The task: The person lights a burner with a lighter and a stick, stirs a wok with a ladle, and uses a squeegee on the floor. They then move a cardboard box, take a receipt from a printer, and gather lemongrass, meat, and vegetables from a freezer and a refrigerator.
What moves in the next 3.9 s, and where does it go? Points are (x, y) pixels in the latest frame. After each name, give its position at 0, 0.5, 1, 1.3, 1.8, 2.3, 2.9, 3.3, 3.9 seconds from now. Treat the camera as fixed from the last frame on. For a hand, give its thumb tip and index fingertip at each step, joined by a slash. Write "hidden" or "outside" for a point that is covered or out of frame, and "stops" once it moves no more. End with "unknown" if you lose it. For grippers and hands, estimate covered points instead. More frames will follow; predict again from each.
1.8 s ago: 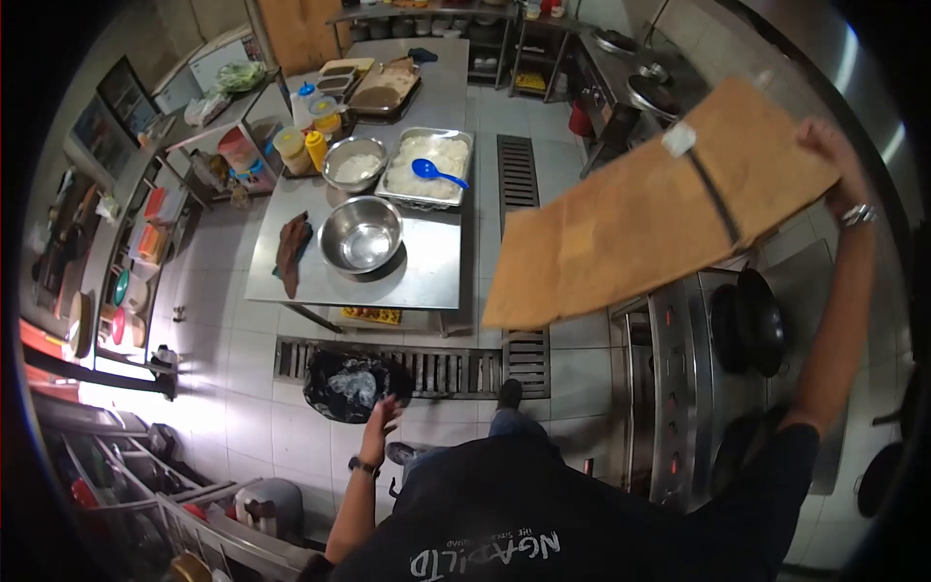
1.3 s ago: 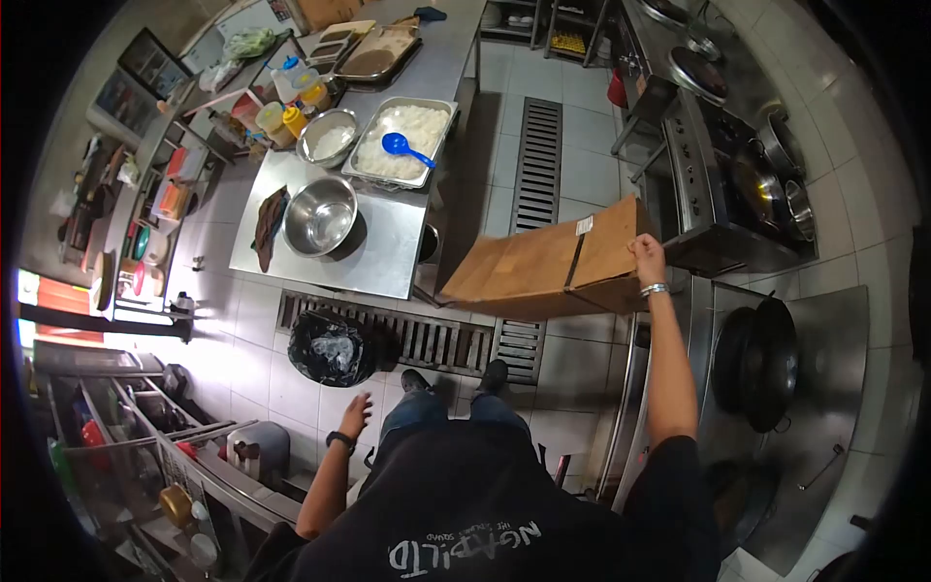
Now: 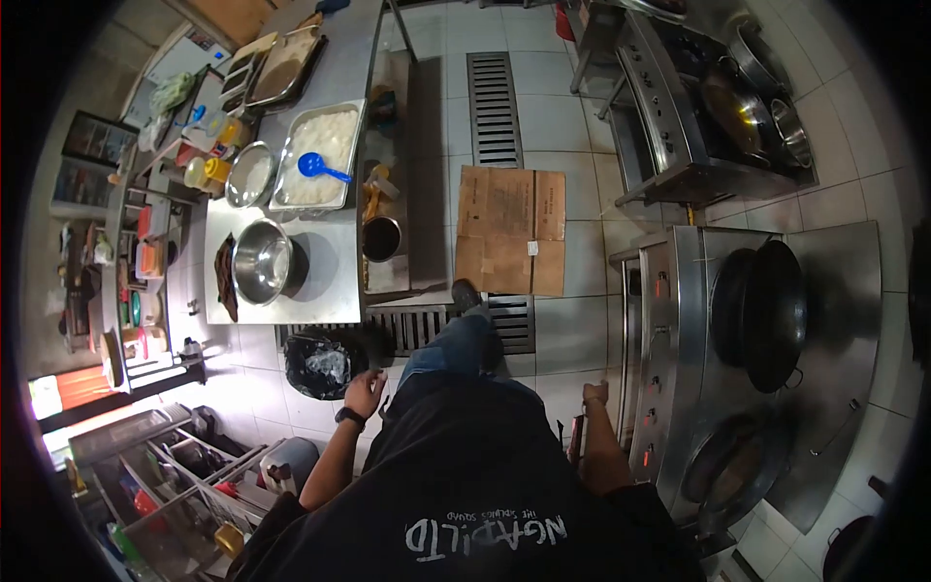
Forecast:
left hand: (385, 373)/(380, 370) (381, 279)/(356, 256) (405, 258)/(392, 240) (432, 236)/(429, 247) (428, 151)/(426, 170) (422, 71)/(426, 90) outside/(427, 14) outside outside
right hand: (588, 383)/(602, 378) (602, 312)/(620, 302) (587, 233)/(601, 221) (579, 199)/(587, 187) (599, 121)/(605, 117) (546, 65)/(548, 59) (564, 87)/(569, 92) outside outside

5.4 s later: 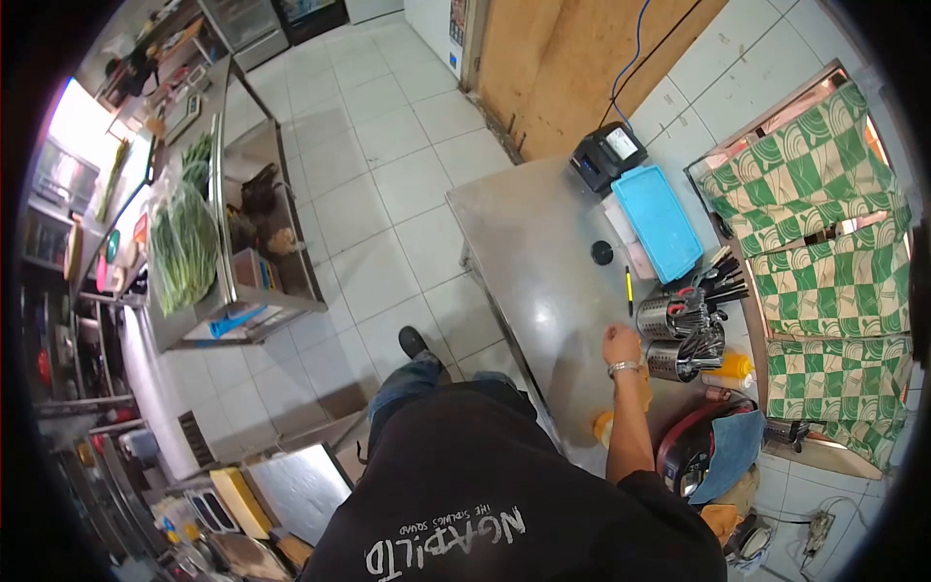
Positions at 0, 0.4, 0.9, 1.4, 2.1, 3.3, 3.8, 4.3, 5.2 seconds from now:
lemongrass bunch with clear plastic bag: (112, 180) (112, 180) (112, 180) (112, 180) (112, 180) (112, 180) (112, 180) (119, 176) (136, 127)
left hand: (378, 459)/(374, 454) (302, 328)/(299, 321) (308, 312)/(306, 312) (312, 199)/(308, 203) (283, 203)/(283, 211) (177, 116)/(174, 123) (116, 182)/(106, 186) (115, 194)/(110, 193) (135, 142)/(134, 147)
right hand: (608, 331)/(612, 328) (641, 170)/(653, 162) (628, 146)/(653, 149) (628, 112)/(644, 115) (403, 137)/(409, 146) (249, 40)/(251, 39) (226, 73)/(220, 68) stops

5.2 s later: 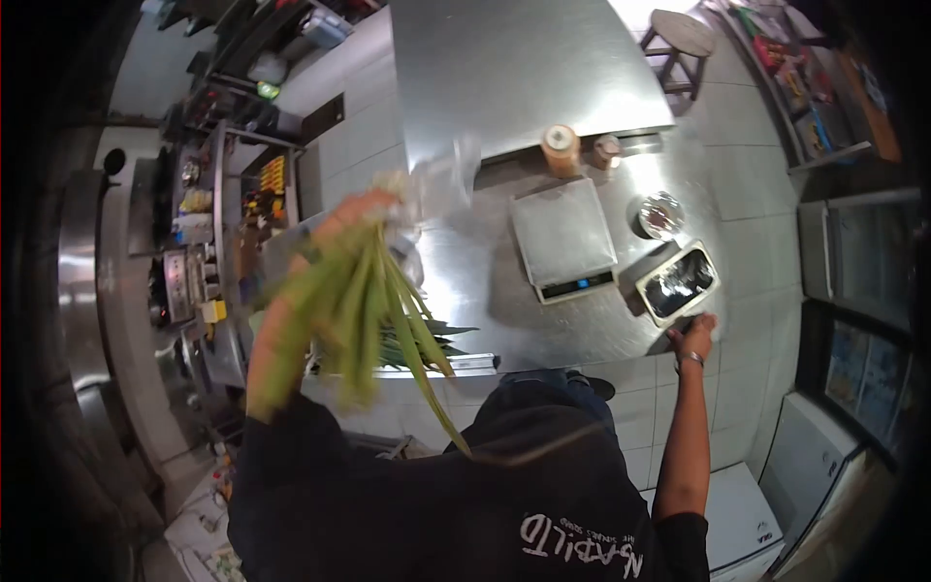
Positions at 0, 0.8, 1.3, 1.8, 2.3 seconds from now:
lemongrass bunch with clear plastic bag: (356, 284) (477, 360) hidden hidden hidden
left hand: (389, 222)/(397, 204) (564, 334)/(569, 335) (728, 460)/(727, 444) (789, 439)/(790, 430) (756, 448)/(750, 444)
right hand: (671, 332)/(706, 309) (610, 526)/(616, 526) (635, 510)/(631, 500) outside/(666, 572) outside/(671, 574)

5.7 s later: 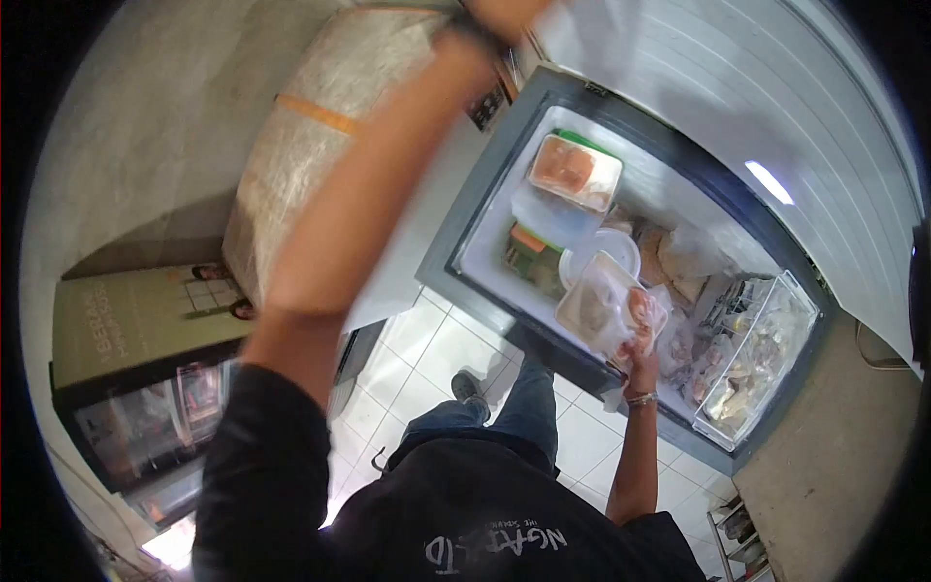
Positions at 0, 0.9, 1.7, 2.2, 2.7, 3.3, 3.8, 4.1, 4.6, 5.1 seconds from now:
chest freezer lid with orange tape: (756, 116) (814, 195) stops
white tray of bagged meat: (611, 310) (274, 465) (313, 528) (287, 525) (278, 504) (275, 499) (278, 505) (254, 499) (174, 473) hidden
black-framed glass refrigerator door: (225, 403) (225, 403) (176, 390) (185, 400) (212, 434) (264, 445) stops
plastic-wrapped steel bowl of greens: hidden hidden hidden hidden (190, 408) (190, 408) (191, 401) (192, 427) (298, 495) (361, 557)
left hand: (602, 12)/outside (274, 472)/(280, 460) (317, 542)/(319, 534) (288, 536)/(292, 529) (276, 515)/(281, 508) (273, 512)/(276, 504) (280, 519)/(280, 511) (253, 512)/(255, 504) (174, 479)/(175, 466) (125, 365)/(116, 356)
right hand: (630, 345)/(632, 333) (265, 467)/(262, 444) (199, 472)/(188, 456) (206, 468)/(202, 458) (215, 546)/(211, 554) (210, 489)/(203, 478) (189, 395)/(193, 391) (205, 424)/(206, 420) (317, 515)/(322, 505) (362, 566)/(365, 562)

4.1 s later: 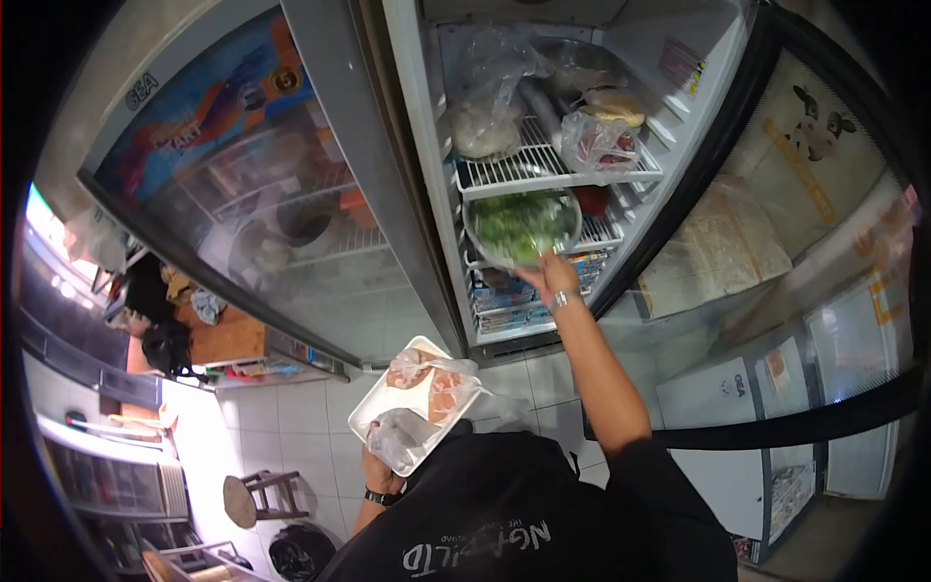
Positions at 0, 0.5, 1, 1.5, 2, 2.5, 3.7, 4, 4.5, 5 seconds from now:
white tray of bagged meat: (415, 406) (553, 223) hidden hidden hidden hidden hidden hidden hidden hidden
plastic-wrapped steel bowl of greens: (522, 226) (602, 449) (587, 566) outside outside outside hidden hidden hidden hidden
left hand: (373, 422)/(391, 412) (480, 215)/(515, 214) (613, 87)/(604, 63) (664, 118)/(658, 100) (664, 277)/(674, 250) (481, 518)/(484, 513) (414, 491)/(405, 486) (482, 457)/(479, 447) (540, 296)/(525, 282) (543, 243)/(543, 236)
right hand: (543, 251)/(542, 249) (592, 490)/(595, 479) outside/(549, 581) outside outside outside outside outside unknown

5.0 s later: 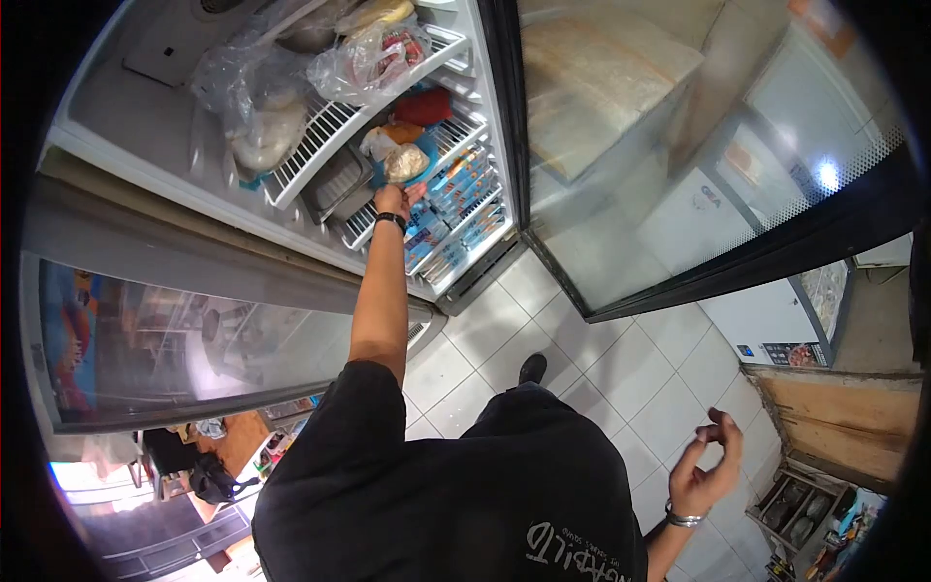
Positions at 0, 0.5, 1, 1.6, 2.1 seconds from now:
blue plate with bagged food: (404, 159) (412, 166) (408, 171) (484, 229) (682, 444)
left hand: (403, 182)/(403, 175) (406, 196)/(385, 193) (410, 196)/(388, 194) (464, 268)/(452, 231) (627, 440)/(653, 398)
right hand: (711, 437)/(736, 415) (659, 400)/(662, 372) (586, 357)/(578, 327) (572, 360)/(603, 316) (669, 454)/(690, 443)

